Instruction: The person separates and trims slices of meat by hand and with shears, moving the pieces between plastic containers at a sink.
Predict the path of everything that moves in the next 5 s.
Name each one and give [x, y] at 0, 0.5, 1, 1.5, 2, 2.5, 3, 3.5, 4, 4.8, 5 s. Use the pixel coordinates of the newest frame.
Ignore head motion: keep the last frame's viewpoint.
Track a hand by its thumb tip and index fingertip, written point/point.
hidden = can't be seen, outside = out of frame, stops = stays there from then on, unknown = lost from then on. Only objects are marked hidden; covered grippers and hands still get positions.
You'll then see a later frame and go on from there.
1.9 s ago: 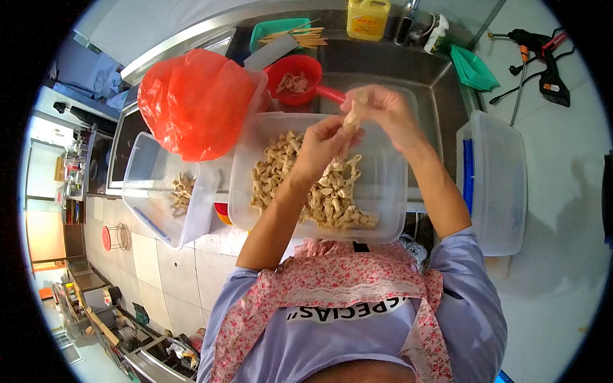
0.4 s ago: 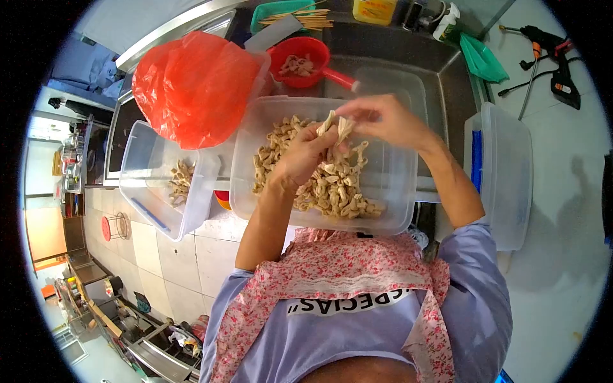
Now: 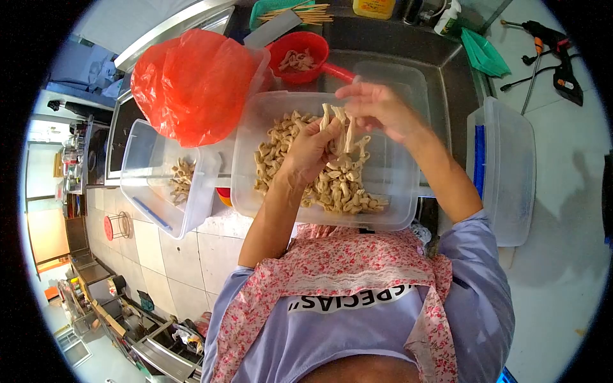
red-handled kitchen shears: hidden hidden hidden hidden hidden hidden hidden [401, 109] [439, 85] [386, 138] [384, 139]
bunch of pale meat strips: [345, 127] [351, 127] [351, 132] [358, 136] [337, 132] [328, 127] [324, 124] [315, 126] [309, 109] [311, 95] [312, 99]
single pale meat strip: [326, 118] [333, 124] [333, 123] [339, 131] [319, 128] [306, 127] [304, 126] [294, 129] [286, 109] [292, 97] [293, 98]
left hand: [336, 117]/[348, 121] [348, 126]/[357, 134] [342, 123]/[356, 124] [353, 132]/[365, 135] [332, 131]/[336, 131] [323, 125]/[323, 125] [315, 130]/[317, 126] [305, 129]/[309, 126] [298, 108]/[307, 106] [301, 97]/[309, 96] [303, 100]/[310, 98]
right hand: [349, 108]/[340, 98] [355, 106]/[346, 96] [360, 114]/[351, 100] [362, 117]/[353, 109] [419, 102]/[417, 100] [385, 146]/[389, 148] [392, 143]/[395, 145] [401, 116]/[400, 120] [439, 90]/[435, 89] [420, 158]/[382, 145] [420, 158]/[379, 145]

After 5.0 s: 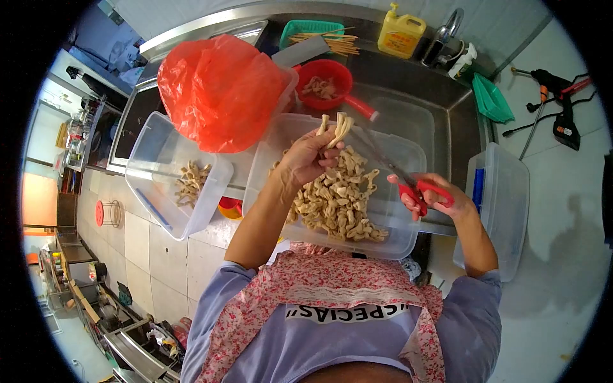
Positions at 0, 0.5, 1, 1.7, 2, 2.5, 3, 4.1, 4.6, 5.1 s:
red-handled kitchen shears: [400, 175] [398, 175] [399, 127] [334, 149] [394, 157] [392, 183] [388, 187] [382, 189] [377, 178] [374, 167]
bunch of pale meat strips: [340, 129] [340, 136] [360, 139] [331, 158] [324, 145] [328, 140] [327, 139] [321, 135] [325, 144] [267, 139]
single pale meat strip: [323, 125] [323, 128] [331, 135] [317, 150] [311, 142] [313, 136] [314, 138] [299, 134] hidden hidden
left hand: [332, 129]/[338, 128] [332, 134]/[341, 134] [345, 137]/[352, 135] [334, 146]/[348, 150] [320, 145]/[336, 141] [323, 139]/[341, 137] [324, 143]/[337, 143] [326, 139]/[319, 132] [325, 148]/[314, 137] [271, 145]/[260, 141]
right hand: [431, 195]/[393, 180] [422, 203]/[393, 183] [393, 151]/[392, 126] [340, 174]/[350, 139] [414, 173]/[386, 157] [423, 198]/[388, 194] [419, 200]/[382, 193] [417, 208]/[377, 199] [416, 197]/[368, 193] [399, 196]/[370, 180]

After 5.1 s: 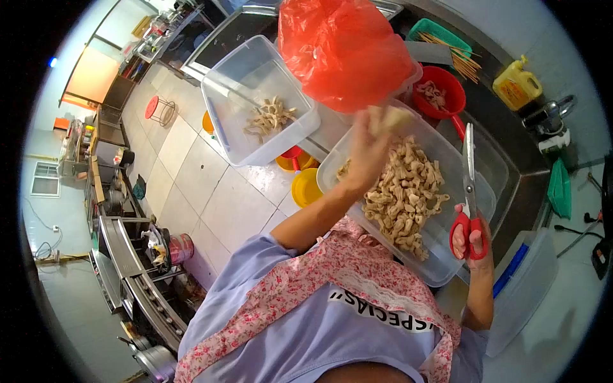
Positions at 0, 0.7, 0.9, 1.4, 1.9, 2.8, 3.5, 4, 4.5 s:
red-handled kitchen shears: [469, 199] [454, 216] [446, 220] [469, 209] [474, 206] [478, 203] [498, 213] [481, 214] hidden
single pale meat strip: hidden [367, 112] [427, 112] [438, 138] [437, 152] [392, 131] hidden hidden hidden
left hand: [391, 127]/[383, 117] [363, 88]/[377, 87] [428, 101]/[441, 100] [424, 129]/[432, 125] [425, 115]/[453, 147] [378, 123]/[391, 129] [423, 201]/[433, 196] [421, 192]/[431, 187] [424, 183]/[429, 166]
right hand: [480, 236]/[456, 207] [472, 235]/[441, 205] [471, 254]/[429, 227] [475, 237]/[454, 204] [502, 229]/[462, 205] [492, 244]/[465, 214] [487, 223]/[496, 209] [475, 219]/[478, 220] [453, 218]/[457, 215]

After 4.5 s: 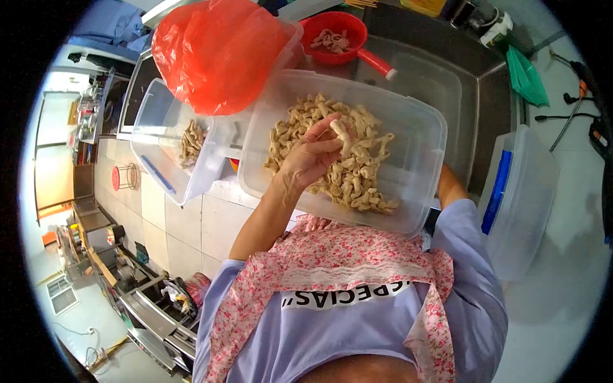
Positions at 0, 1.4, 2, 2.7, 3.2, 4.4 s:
small pale meat piece: [341, 135] [350, 128] [351, 121] [349, 112] [344, 113] [311, 120]
left hand: [336, 139]/[339, 117] [343, 140]/[339, 136] [347, 132]/[340, 121] [346, 130]/[344, 123] [342, 130]/[337, 125] [315, 117]/[320, 117]
right hand: [418, 150]/[422, 146] [364, 134]/[362, 124] [359, 124]/[366, 115] [360, 121]/[364, 115] [356, 117]/[358, 119] [368, 156]/[366, 149]

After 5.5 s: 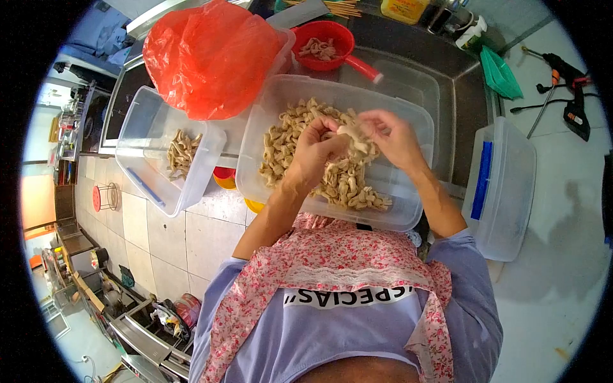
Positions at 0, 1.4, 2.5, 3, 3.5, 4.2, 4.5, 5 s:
long folded pale meat slice: [353, 135] [353, 129] [370, 101] [447, 103] [458, 99] [449, 120] [440, 103] [383, 111]
left hand: [342, 139]/[337, 131] [336, 129]/[346, 129] [368, 129]/[366, 111] [365, 136]/[367, 132] [365, 137]/[365, 134] [346, 148]/[340, 143] [342, 133]/[339, 131] [330, 110]/[338, 115]
right hand: [364, 131]/[362, 120] [369, 114]/[366, 110] [383, 101]/[363, 102] [453, 86]/[446, 93] [467, 90]/[456, 95] [457, 101]/[449, 110] [449, 82]/[437, 79] [377, 110]/[369, 107]

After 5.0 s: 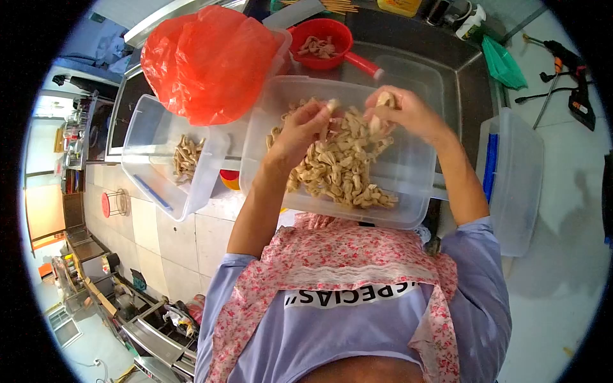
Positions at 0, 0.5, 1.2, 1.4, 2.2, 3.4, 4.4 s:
long folded pale meat slice: [382, 108] [347, 97] [352, 115] [356, 128] [343, 127] [403, 59] [390, 83]
left hand: [328, 109]/[337, 115] [335, 103]/[342, 109] [347, 107]/[359, 111] [351, 113]/[362, 119] [324, 103]/[347, 111] [410, 53]/[409, 68] [382, 65]/[396, 70]
right hand: [376, 108]/[368, 105] [362, 100]/[356, 100] [355, 100]/[354, 94] [357, 100]/[358, 98] [358, 161]/[356, 144] [410, 134]/[410, 135] [402, 126]/[402, 131]

